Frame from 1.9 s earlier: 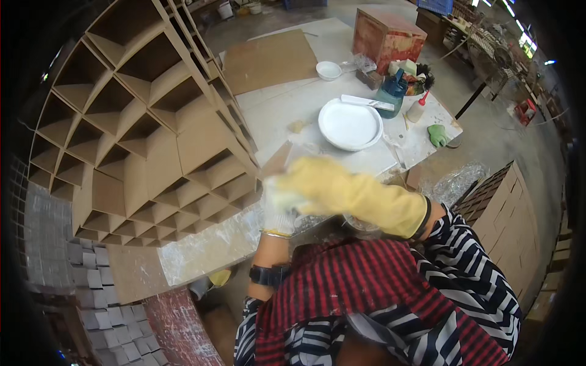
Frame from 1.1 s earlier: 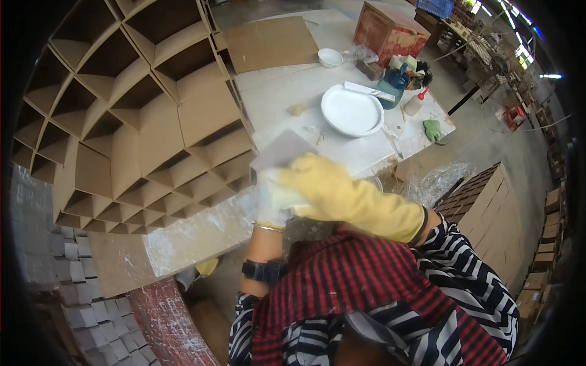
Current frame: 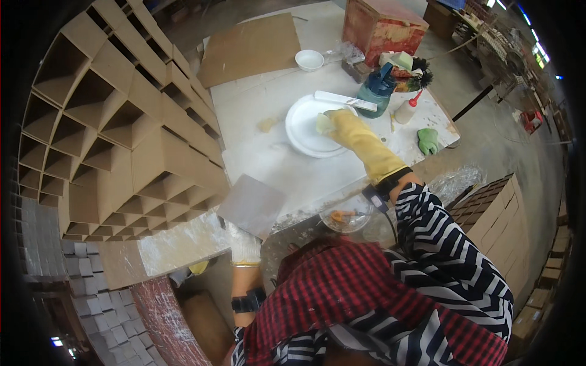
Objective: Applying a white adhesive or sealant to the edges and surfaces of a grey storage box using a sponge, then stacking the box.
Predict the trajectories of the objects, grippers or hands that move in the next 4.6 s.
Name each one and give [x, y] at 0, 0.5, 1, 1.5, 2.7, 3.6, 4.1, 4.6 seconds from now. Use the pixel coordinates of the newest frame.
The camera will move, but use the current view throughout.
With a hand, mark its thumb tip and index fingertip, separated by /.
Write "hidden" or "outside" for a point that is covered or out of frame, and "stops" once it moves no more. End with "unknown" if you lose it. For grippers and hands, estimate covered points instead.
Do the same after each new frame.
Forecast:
small grey-coated storage box: [252, 207] [248, 206] [264, 182] [263, 175] [262, 193] [271, 183] [266, 182] [256, 172]
pale yellow sponge: [325, 124] [328, 116] [356, 112] [318, 133] [251, 184] [267, 157] [293, 143] [292, 144]
left hand: [223, 210]/[237, 197] [222, 211]/[234, 198] [235, 187]/[250, 173] [226, 178]/[242, 163] [246, 172]/[257, 167] [233, 167]/[251, 159] [240, 182]/[250, 163] [224, 172]/[243, 156]
right hand: [327, 129]/[328, 117] [330, 122]/[331, 114] [341, 120]/[337, 101] [325, 125]/[309, 109] [264, 185]/[238, 157] [284, 167]/[256, 142] [299, 156]/[288, 117] [303, 169]/[290, 118]

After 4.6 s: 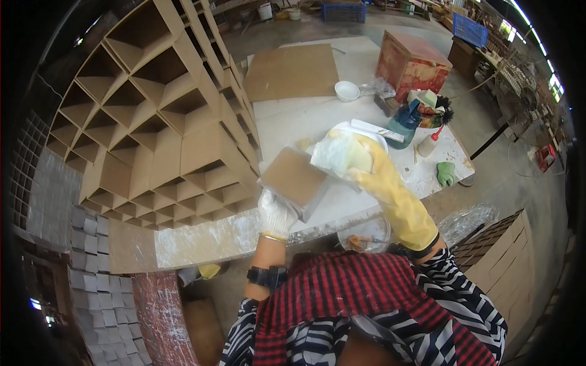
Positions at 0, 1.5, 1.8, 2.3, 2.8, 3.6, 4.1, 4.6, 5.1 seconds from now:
small grey-coated storage box: [295, 181] [299, 195] [316, 197] [320, 199] [318, 201] [297, 183] [298, 183] [297, 183] [305, 197]
pale yellow sponge: [339, 154] [301, 215] [302, 149] [306, 151] [322, 137] [311, 164] [321, 168] [323, 177] [304, 190]
left hand: [266, 177]/[285, 165] [306, 208]/[309, 189] [288, 174]/[302, 173] [289, 175]/[304, 173] [295, 184]/[304, 180] [272, 176]/[290, 166] [269, 173]/[293, 166] [291, 178]/[304, 164] [280, 178]/[301, 175]
right hand: [346, 175]/[339, 133] [322, 221]/[290, 204] [307, 159]/[295, 130] [313, 165]/[302, 130] [325, 148]/[324, 119] [316, 176]/[304, 144] [323, 184]/[313, 160] [334, 190]/[319, 160] [319, 196]/[298, 171]

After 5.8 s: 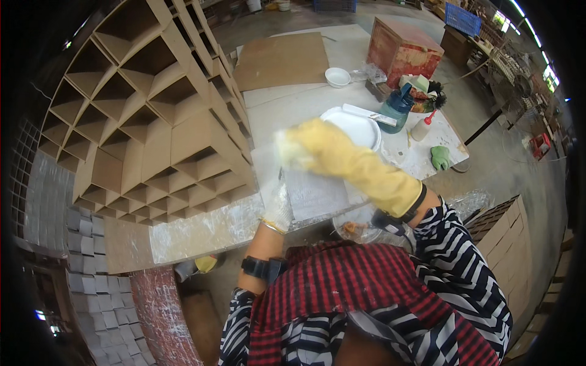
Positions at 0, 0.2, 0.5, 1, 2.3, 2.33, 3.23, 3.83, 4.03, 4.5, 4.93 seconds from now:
small grey-coated storage box: [313, 187] [310, 185] [293, 174] [302, 181] [295, 178] [292, 175] [303, 185] [299, 186] [297, 190] [297, 187] [309, 193]
pale yellow sponge: [292, 149] [310, 121] [309, 144] [307, 147] [287, 189] [290, 199] [300, 161] [314, 145] [301, 172] [297, 195] [304, 160]
left hand: [287, 171]/[297, 167] [288, 174]/[297, 167] [284, 176]/[289, 164] [278, 168]/[296, 163] [276, 162]/[290, 156] [271, 162]/[288, 157] [275, 163]/[288, 159] [281, 171]/[291, 164] [273, 166]/[291, 161] [289, 176]/[297, 170] [285, 171]/[300, 170]
right hand: [300, 167]/[281, 141] [313, 135]/[309, 108] [316, 158]/[305, 136] [316, 163]/[299, 138] [307, 197]/[277, 172] [310, 203]/[279, 181] [310, 179]/[300, 132] [311, 173]/[317, 129] [305, 185]/[292, 141] [313, 199]/[283, 172] [310, 177]/[285, 141]

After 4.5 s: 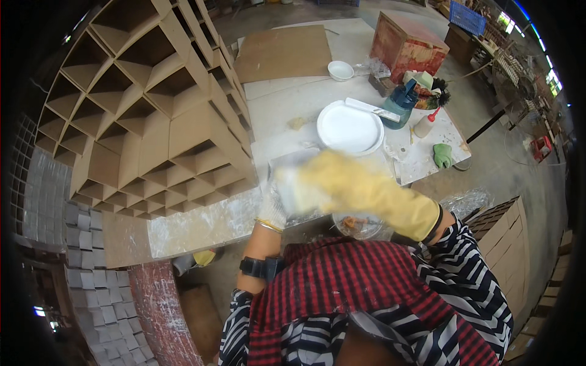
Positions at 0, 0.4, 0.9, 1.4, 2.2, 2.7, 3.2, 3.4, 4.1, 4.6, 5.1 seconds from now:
small grey-coated storage box: [299, 181] [312, 187] [306, 188] [304, 182] [306, 182] [324, 184] [313, 186] [308, 185] [318, 191] [311, 184] [310, 185]
pale yellow sponge: [299, 190] [308, 154] [310, 175] [306, 204] [326, 160] [311, 116] [318, 127] [318, 192] [309, 127] [329, 126] [329, 162]
left hand: [291, 170]/[299, 163] [287, 164]/[302, 164] [282, 168]/[298, 166] [289, 174]/[304, 170] [274, 169]/[290, 163] [297, 173]/[309, 171] [288, 175]/[302, 171] [279, 169]/[299, 166] [290, 175]/[300, 171] [287, 176]/[293, 167] [280, 177]/[293, 172]
right hand: [315, 195]/[286, 166] [313, 172]/[289, 133] [323, 178]/[294, 151] [320, 190]/[287, 170] [326, 169]/[306, 131] [314, 135]/[294, 101] [324, 157]/[298, 116] [334, 191]/[298, 171] [315, 145]/[294, 118] [321, 132]/[309, 108] [327, 170]/[312, 149]

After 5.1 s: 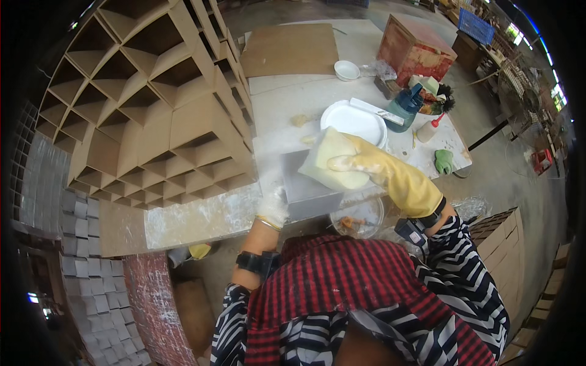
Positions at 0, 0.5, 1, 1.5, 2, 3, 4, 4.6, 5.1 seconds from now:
small grey-coated storage box: [310, 183] [311, 182] [309, 181] [308, 185] [313, 183] [316, 187] [279, 197] [257, 208] [233, 245]
pale yellow sponge: [331, 160] [326, 179] [305, 197] [308, 177] [337, 127] [316, 125] [299, 124] [251, 238] [249, 196]
left hand: [281, 173]/[294, 168] [293, 170]/[306, 166] [292, 168]/[306, 165] [289, 170]/[301, 169] [291, 172]/[299, 166] [277, 186]/[289, 181] [246, 200]/[259, 189] [231, 206]/[244, 195] [233, 258]/[229, 243]
right hand: [329, 168]/[315, 147] [339, 182]/[320, 146] [325, 194]/[290, 171] [325, 190]/[291, 157] [331, 130]/[327, 99] [317, 145]/[300, 109] [300, 142]/[287, 106] [266, 227]/[231, 241] [253, 212]/[231, 160]

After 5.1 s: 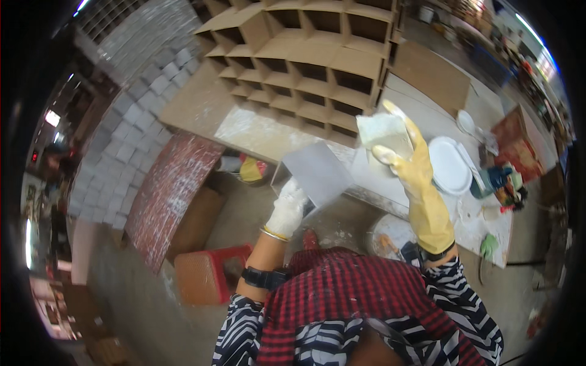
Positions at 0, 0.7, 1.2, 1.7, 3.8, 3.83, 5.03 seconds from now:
small grey-coated storage box: [313, 178] [204, 188] [185, 195] [164, 168] [123, 82] [123, 79] [166, 35]
pale yellow sponge: [383, 139] [265, 158] [155, 152] [169, 127] [195, 118] [195, 118] [223, 125]
left hand: [306, 187]/[309, 174] [223, 204]/[222, 188] [192, 217]/[193, 207] [173, 185]/[171, 173] [113, 82]/[119, 76] [114, 79]/[119, 73] [165, 29]/[166, 31]
right hand: [377, 152]/[388, 106] [258, 168]/[261, 127] [171, 156]/[141, 136] [170, 133]/[164, 113] [192, 120]/[198, 111] [192, 120]/[198, 111] [218, 127]/[226, 121]

